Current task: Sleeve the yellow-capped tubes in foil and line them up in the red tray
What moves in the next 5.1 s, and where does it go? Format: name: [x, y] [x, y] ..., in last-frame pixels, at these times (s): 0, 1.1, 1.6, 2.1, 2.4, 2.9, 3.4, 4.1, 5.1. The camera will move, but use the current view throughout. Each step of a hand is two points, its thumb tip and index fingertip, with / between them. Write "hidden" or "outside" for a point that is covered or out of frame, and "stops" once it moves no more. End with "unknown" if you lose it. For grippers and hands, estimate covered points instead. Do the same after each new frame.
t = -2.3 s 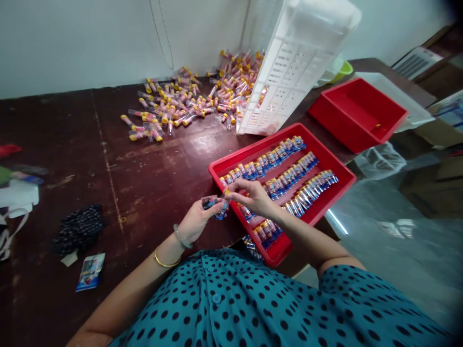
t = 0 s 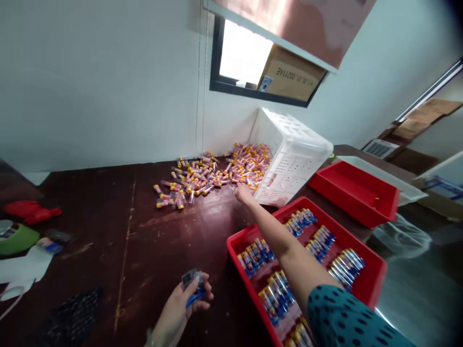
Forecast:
stack of blue foil sleeves: [193, 286] [183, 258] [190, 295] [194, 300] [197, 305] [184, 310] [176, 304] [200, 297] [260, 285]
yellow-capped tube: hidden [196, 234] [209, 240] [215, 278] [204, 288] [210, 262] [210, 266] [239, 267] [272, 288]
left hand: [203, 277]/[208, 277] [200, 257]/[197, 249] [202, 282]/[206, 279] [198, 283]/[201, 284] [201, 282]/[203, 279] [192, 296]/[199, 294] [189, 293]/[190, 290] [220, 298]/[213, 302] [277, 289]/[276, 282]
right hand: [233, 192]/[235, 189] [196, 236]/[197, 235] [209, 250]/[215, 240] [207, 288]/[213, 270] [204, 293]/[195, 278] [210, 262]/[211, 262] [211, 262]/[210, 262] [236, 253]/[234, 255] [276, 290]/[273, 279]

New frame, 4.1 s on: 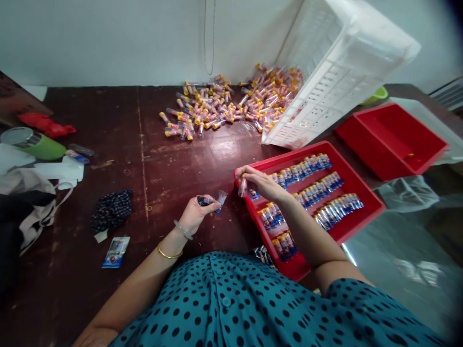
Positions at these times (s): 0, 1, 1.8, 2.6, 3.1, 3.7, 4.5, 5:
stack of blue foil sleeves: [206, 202] [260, 200] [248, 199] [186, 188] [191, 194] [198, 203] [203, 200] [204, 202]
yellow-capped tube: [242, 186] [270, 203] [303, 192] hidden hidden hidden hidden hidden
yellow-capped tube: hidden hidden hidden hidden [219, 163] [218, 199] [226, 200] [235, 183]
yellow-capped tube: hidden hidden hidden hidden hidden [228, 211] [235, 207] [246, 190]
left hand: [224, 205]/[217, 207] [275, 204]/[274, 200] [258, 196]/[258, 198] [192, 185]/[196, 187] [199, 191]/[200, 191] [212, 202]/[211, 203] [216, 205]/[213, 205] [219, 213]/[213, 213]
right hand: [241, 175]/[238, 177] [273, 205]/[272, 198] [305, 189]/[304, 186] [208, 128]/[204, 123] [218, 163]/[216, 160] [214, 197]/[214, 198] [225, 192]/[223, 193] [236, 172]/[240, 170]

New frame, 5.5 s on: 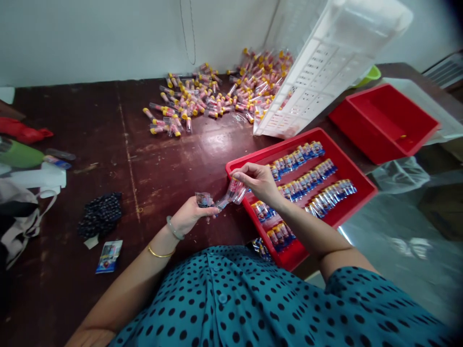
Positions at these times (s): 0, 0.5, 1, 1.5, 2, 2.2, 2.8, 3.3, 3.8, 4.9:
stack of blue foil sleeves: [205, 200] [216, 201] [230, 197] [238, 198] [246, 199] [247, 200] [241, 192] [244, 194] [246, 197] [255, 199]
yellow-capped tube: [232, 188] [235, 196] [242, 205] [249, 206] [314, 178] [310, 176] hidden hidden hidden hidden
yellow-capped tube: [240, 194] [246, 207] [251, 220] [259, 219] [307, 196] [301, 194] [274, 184] [275, 187] [280, 186] [269, 202]
left hand: [222, 211]/[216, 210] [229, 211]/[226, 208] [244, 202]/[246, 200] [254, 202]/[253, 198] [257, 200]/[255, 202] [262, 199]/[257, 201] [258, 199]/[252, 200] [263, 205]/[251, 204] [265, 208]/[255, 206] [273, 205]/[270, 201]
right hand: [234, 172]/[239, 178] [239, 189]/[239, 189] [245, 206]/[243, 197] [253, 204]/[249, 201] [311, 178]/[312, 178] [301, 169]/[302, 175] [278, 181]/[275, 183] [280, 184]/[275, 183] [287, 181]/[285, 176] [271, 202]/[271, 196]

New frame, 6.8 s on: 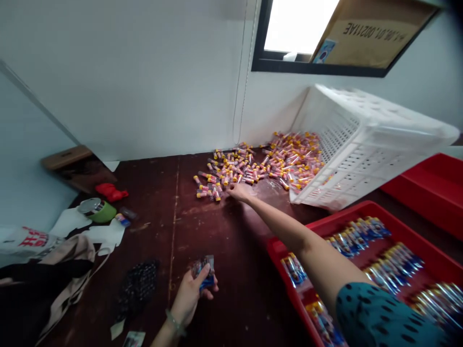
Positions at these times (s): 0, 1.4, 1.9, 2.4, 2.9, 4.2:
stack of blue foil sleeves: [205, 273] [227, 290] [252, 299] [279, 302] [292, 308] [274, 293]
yellow-capped tube: hidden [248, 272] [271, 289] [295, 320] [387, 262] hidden
left hand: [213, 263]/[214, 270] [247, 300]/[240, 297] [270, 307]/[269, 296] [302, 314]/[300, 304] [308, 302]/[305, 296] [299, 307]/[287, 308]
right hand: [224, 191]/[227, 191] [253, 263]/[250, 254] [274, 283]/[275, 281] [302, 324]/[298, 311] [387, 255]/[382, 254] [319, 264]/[310, 255]

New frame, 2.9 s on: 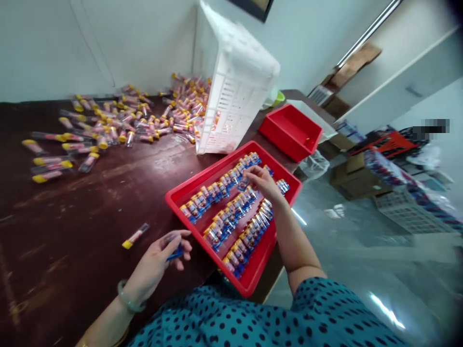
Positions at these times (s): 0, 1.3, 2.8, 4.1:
stack of blue foil sleeves: [174, 248] [156, 245] [181, 244] [115, 251]
yellow-capped tube: hidden [188, 210] [249, 182] hidden
left hand: [185, 236]/[190, 232] [178, 244]/[172, 250] [189, 235]/[195, 233] [117, 248]/[127, 247]
right hand: [244, 177]/[243, 178] [184, 203]/[184, 199] [249, 180]/[249, 173] unknown

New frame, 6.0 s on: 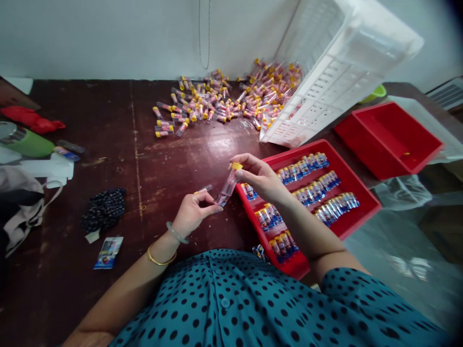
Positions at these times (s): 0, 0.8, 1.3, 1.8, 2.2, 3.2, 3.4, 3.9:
blue and white foil packet: [109, 253] [109, 253] [108, 253] [107, 254] [106, 255] [165, 187] [180, 180] [171, 186]
yellow-capped tube: [231, 179] [258, 210] [296, 186] [327, 181] hidden hidden hidden hidden
left hand: [223, 208]/[215, 210] [261, 207]/[261, 203] [260, 200]/[257, 195] [146, 214]/[148, 206] [115, 249]/[100, 250] [111, 247]/[113, 257] [85, 271]/[71, 288] [140, 221]/[142, 222]
right hand: [237, 173]/[232, 163] [259, 212]/[261, 204] [302, 183]/[302, 173] [320, 174]/[318, 174] [253, 170]/[249, 164] [167, 185]/[176, 188] [184, 176]/[189, 178] [178, 182]/[181, 183]

